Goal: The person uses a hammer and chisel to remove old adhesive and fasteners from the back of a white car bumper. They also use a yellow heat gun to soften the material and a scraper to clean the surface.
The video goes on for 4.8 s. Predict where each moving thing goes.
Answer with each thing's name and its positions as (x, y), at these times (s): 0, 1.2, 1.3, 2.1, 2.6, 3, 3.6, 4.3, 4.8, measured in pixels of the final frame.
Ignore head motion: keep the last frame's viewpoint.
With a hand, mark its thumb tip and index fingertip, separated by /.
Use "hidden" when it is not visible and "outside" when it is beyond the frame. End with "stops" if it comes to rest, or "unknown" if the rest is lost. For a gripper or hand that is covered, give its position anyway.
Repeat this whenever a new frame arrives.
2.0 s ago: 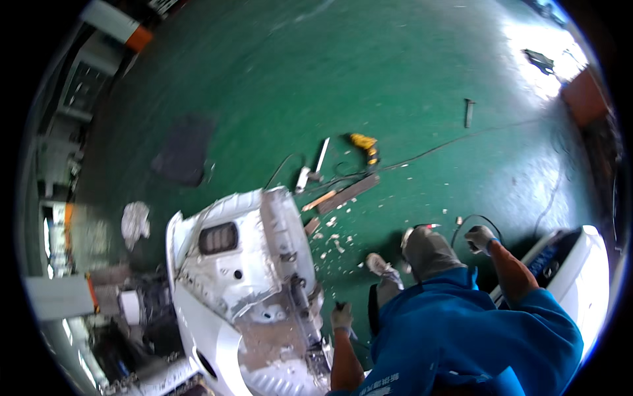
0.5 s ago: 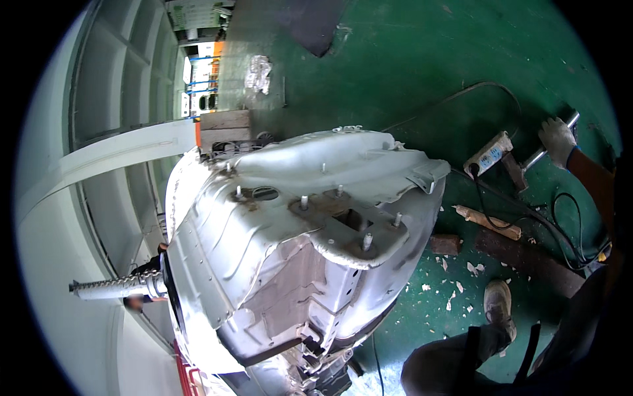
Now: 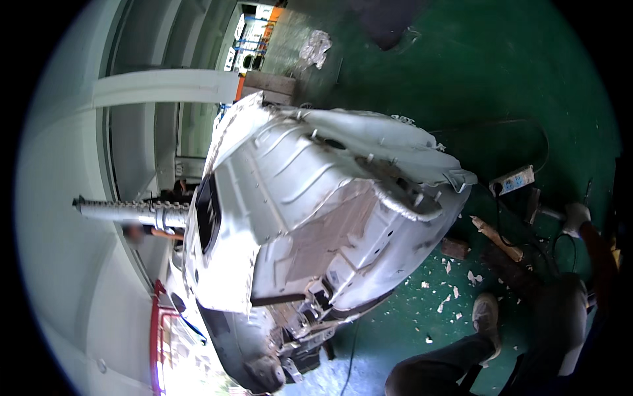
sledge hammer with metal handle: (554, 213) (563, 241) (562, 242) (558, 228) hidden outside outside outside outside
dark steel flat chisel: hidden (352, 378) (349, 376) (352, 335) (280, 390) (199, 358) (175, 325) (217, 362) (252, 360)
left hand: (424, 358)/(422, 354) (369, 371)/(369, 359) (367, 369)/(365, 357) (368, 340)/(373, 325) (274, 371)/(286, 372) (198, 366)/(187, 353) (176, 337)/(163, 328) (219, 363)/(220, 366) (261, 374)/(267, 391)
right hand: (569, 228)/(570, 221) (555, 232)/(559, 233) (554, 229)/(557, 232) (578, 217)/(584, 221) unknown

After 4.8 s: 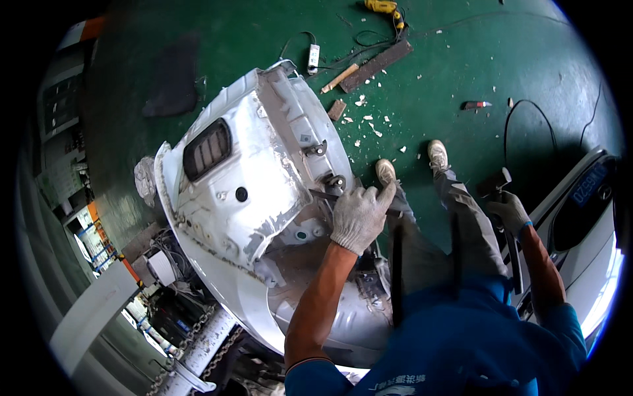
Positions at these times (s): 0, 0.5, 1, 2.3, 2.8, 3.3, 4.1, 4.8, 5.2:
sledge hammer with metal handle: (503, 210) (480, 216) (476, 186) (474, 144) (451, 148) (431, 171) (435, 167) (461, 175) (447, 207)
dark steel flat chisel: (356, 204) (342, 165) (345, 163) (343, 159) (349, 160) (346, 170) (349, 165) (349, 174) (348, 173)
left hand: (379, 208)/(392, 181) (372, 154)/(365, 129) (370, 147)/(361, 125) (364, 148)/(357, 127) (370, 142)/(365, 133) (374, 153)/(371, 146) (368, 151)/(366, 142) (373, 174)/(383, 145) (375, 175)/(383, 150)
right hand: (489, 206)/(489, 204) (462, 209)/(465, 209) (456, 181)/(459, 171) (455, 160)/(462, 127) (431, 152)/(437, 137) (409, 170)/(411, 161) (411, 173)/(414, 163) (441, 171)/(443, 164) (431, 212)/(440, 187)

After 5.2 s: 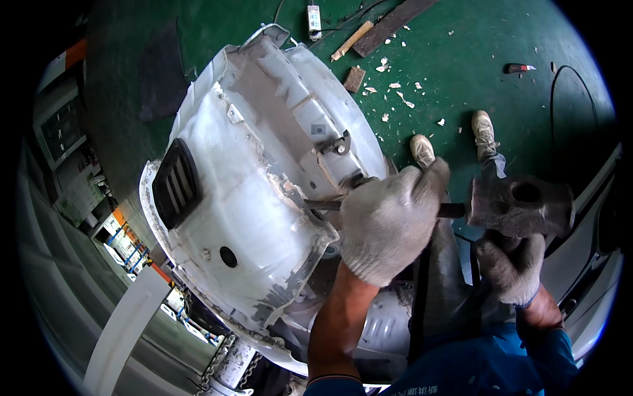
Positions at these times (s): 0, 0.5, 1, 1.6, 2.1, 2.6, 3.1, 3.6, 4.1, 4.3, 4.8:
sledge hammer with metal handle: (516, 230) (506, 226) (521, 194) (520, 185) (499, 191) (479, 171) (441, 83) (427, 73) stops
dark steel flat chisel: (386, 208) (382, 200) (379, 193) (364, 219) (348, 245) (398, 265) (469, 152) (422, 113) stops
yellow corded power drill: (332, 2) (332, 2) (332, 2) (332, 2) (332, 2) (332, 2) (332, 2) outside outside outside (558, 102)
left hand: (430, 206)/(442, 166) (418, 192)/(431, 157) (419, 182)/(421, 159) (445, 195)/(449, 156) (450, 231)/(431, 225) (508, 293)/(534, 272) (473, 151)/(473, 137) (438, 116)/(438, 116) (453, 107)/(449, 107) (442, 84)/(442, 80) (543, 106)/(515, 67)
right hand: (502, 249)/(515, 210) (482, 248)/(482, 199) (500, 213)/(499, 179) (516, 184)/(517, 172) (510, 193)/(512, 180) (484, 176)/(482, 162) (449, 105)/(453, 104) outside outside (507, 10)/outside (593, 232)/(591, 147)

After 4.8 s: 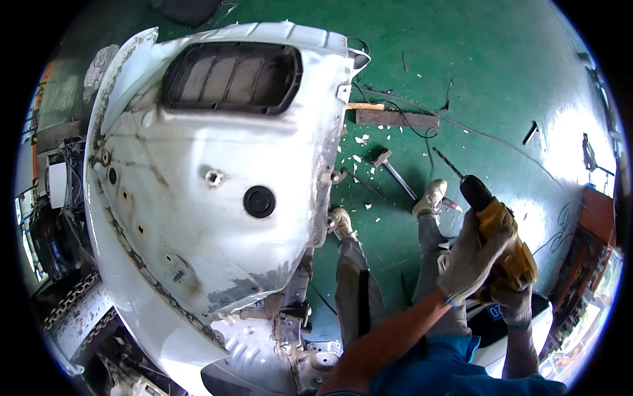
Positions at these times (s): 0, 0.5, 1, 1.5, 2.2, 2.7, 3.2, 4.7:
yellow corded power drill: (500, 233) (484, 254) (429, 282) (386, 292) (344, 301) (351, 324) (339, 321) (336, 249)
left hand: (506, 227)/(494, 210) (355, 236)/(329, 216) (311, 264)/(295, 253) (304, 258)/(295, 244) (205, 297)/(203, 263) unknown
right hand: (497, 294)/(503, 259) (492, 308)/(492, 274) (484, 317)/(494, 258) (466, 322)/(480, 258) (457, 302)/(445, 243) (459, 313)/(452, 263) (450, 315)/(449, 275) (477, 256)/(453, 177)

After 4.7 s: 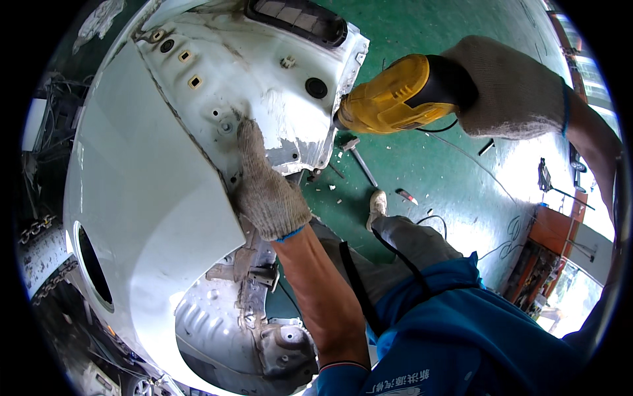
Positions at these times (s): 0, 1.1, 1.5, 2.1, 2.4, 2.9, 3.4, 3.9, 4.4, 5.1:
yellow corded power drill: (401, 96) (408, 126) (415, 146) (440, 112) (472, 138) (451, 165) (428, 186) (412, 190) (422, 205) (410, 192)
right hand: (471, 111)/(453, 76) (469, 135)/(452, 109) (471, 155)/(467, 129) (489, 148)/(486, 132) (517, 172)/(503, 142) (454, 186)/(448, 184) (428, 198)/(425, 197) (413, 205)/(409, 204) (423, 218)/(421, 218) (409, 206)/(406, 206)

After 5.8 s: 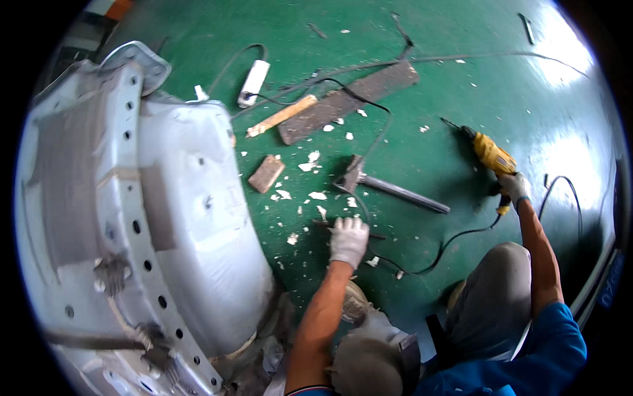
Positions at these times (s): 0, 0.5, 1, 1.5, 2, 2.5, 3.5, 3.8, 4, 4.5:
sledge hammer with metal handle: (386, 187) (391, 212) (567, 246) hidden hidden hidden hidden hidden hidden hidden
dark steel flat chisel: (349, 231) (329, 271) (162, 308) hidden hidden hidden hidden hidden hidden hidden
left hand: (360, 232)/(360, 226) (336, 264)/(329, 262) unknown
right hand: (502, 180)/(505, 179) (426, 211)/(429, 203) (516, 205)/(522, 212) unknown

